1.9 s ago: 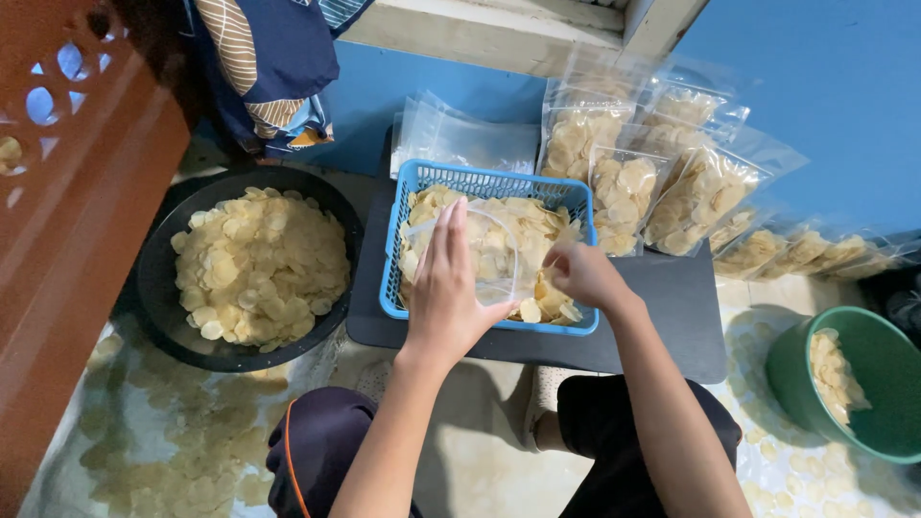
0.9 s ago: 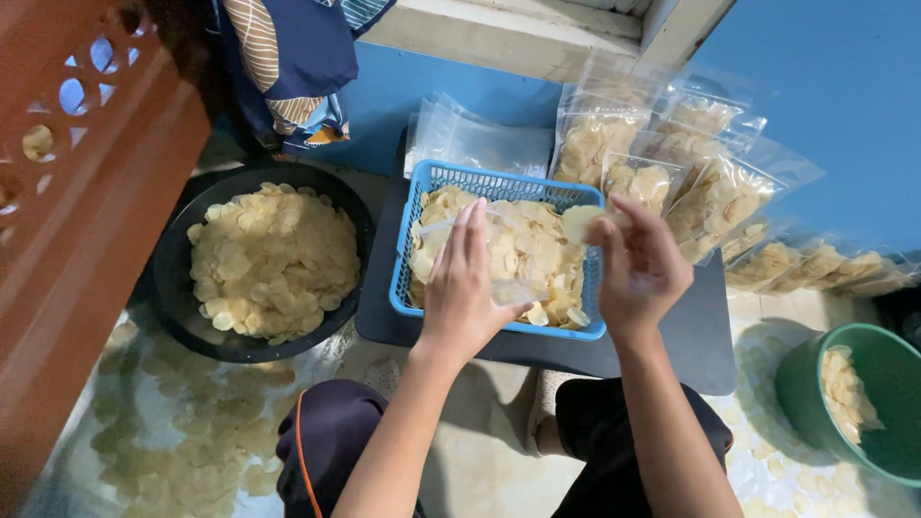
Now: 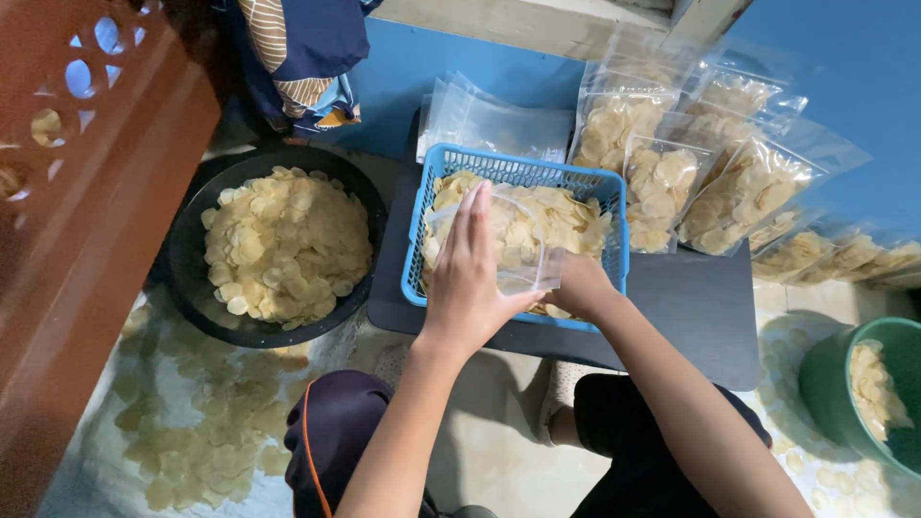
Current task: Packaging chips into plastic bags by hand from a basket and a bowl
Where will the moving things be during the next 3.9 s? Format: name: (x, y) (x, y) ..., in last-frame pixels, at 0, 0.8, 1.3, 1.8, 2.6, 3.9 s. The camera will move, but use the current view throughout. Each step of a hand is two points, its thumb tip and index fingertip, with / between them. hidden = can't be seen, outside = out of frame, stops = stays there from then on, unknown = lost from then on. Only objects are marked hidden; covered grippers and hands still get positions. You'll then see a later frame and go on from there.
right hand: (536, 298)/(548, 272) (553, 275)/(542, 258) (587, 220)/(588, 180) (542, 258)/(538, 242) (544, 286)/(546, 263) (606, 209)/(625, 207)

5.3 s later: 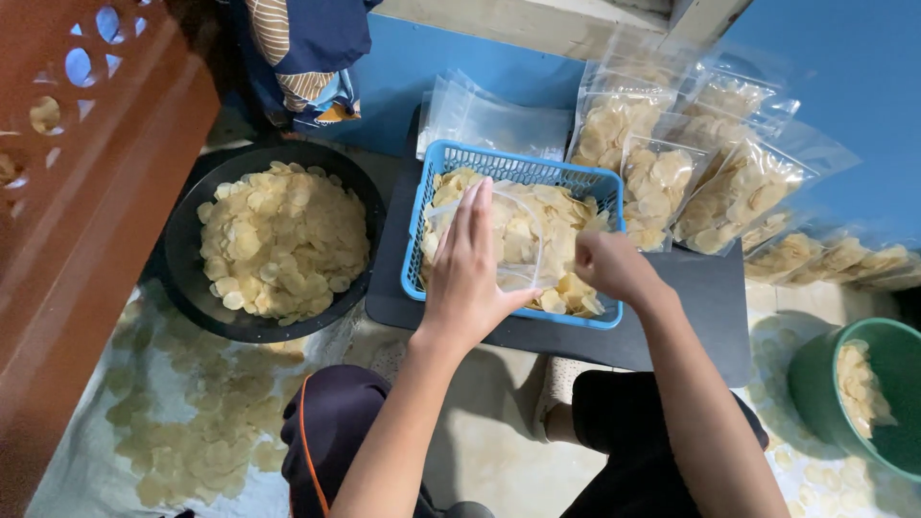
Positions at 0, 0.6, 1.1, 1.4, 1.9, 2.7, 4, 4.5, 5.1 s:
left hand: (531, 292)/(489, 178) (530, 291)/(493, 180) (535, 293)/(500, 183) (542, 298)/(506, 186) (539, 294)/(501, 183) (535, 290)/(493, 180) stops
right hand: (581, 271)/(584, 264) (585, 301)/(589, 287) (589, 228)/(598, 201) (599, 217)/(613, 197) (646, 192)/(628, 187) (571, 260)/(572, 246) (590, 182)/(612, 153) (610, 186)/(599, 174) (557, 274)/(558, 257)

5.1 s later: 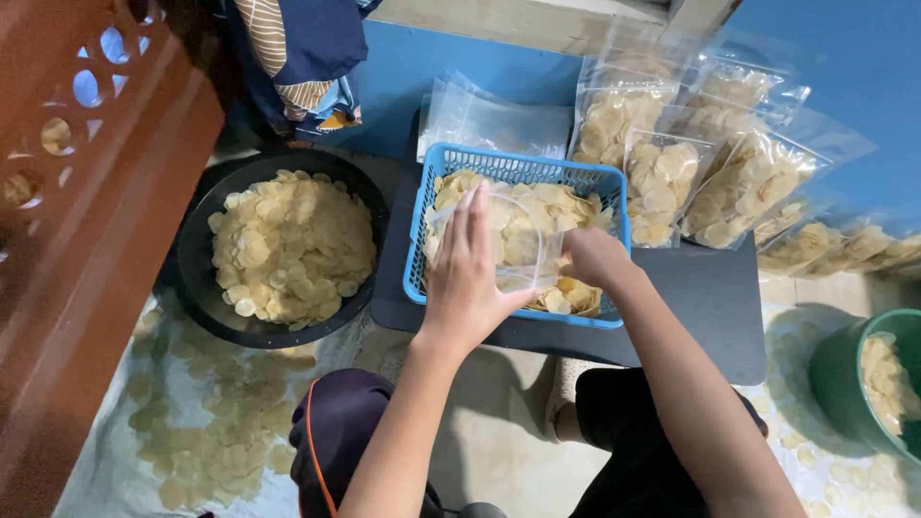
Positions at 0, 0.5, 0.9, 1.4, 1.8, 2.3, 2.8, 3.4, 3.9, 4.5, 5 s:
right hand: (564, 274)/(565, 257) (574, 251)/(570, 250) (563, 277)/(574, 256) (570, 222)/(567, 205) (569, 225)/(564, 192) (556, 269)/(558, 247) (554, 272)/(549, 259) (568, 239)/(562, 229) (633, 191)/(663, 168) (595, 202)/(584, 196) (565, 269)/(566, 253)

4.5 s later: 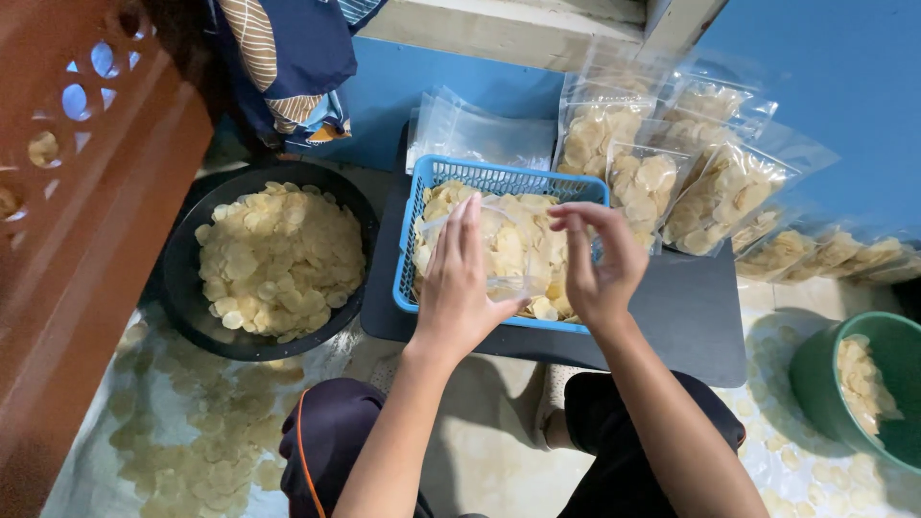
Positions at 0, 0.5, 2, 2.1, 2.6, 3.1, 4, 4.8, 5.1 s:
right hand: (574, 208)/(564, 203) (551, 275)/(552, 259) (581, 206)/(577, 192) (587, 205)/(583, 193) (550, 280)/(553, 257) (533, 259)/(531, 236) (517, 282)/(515, 268) (508, 286)/(499, 268) (508, 286)/(510, 275)

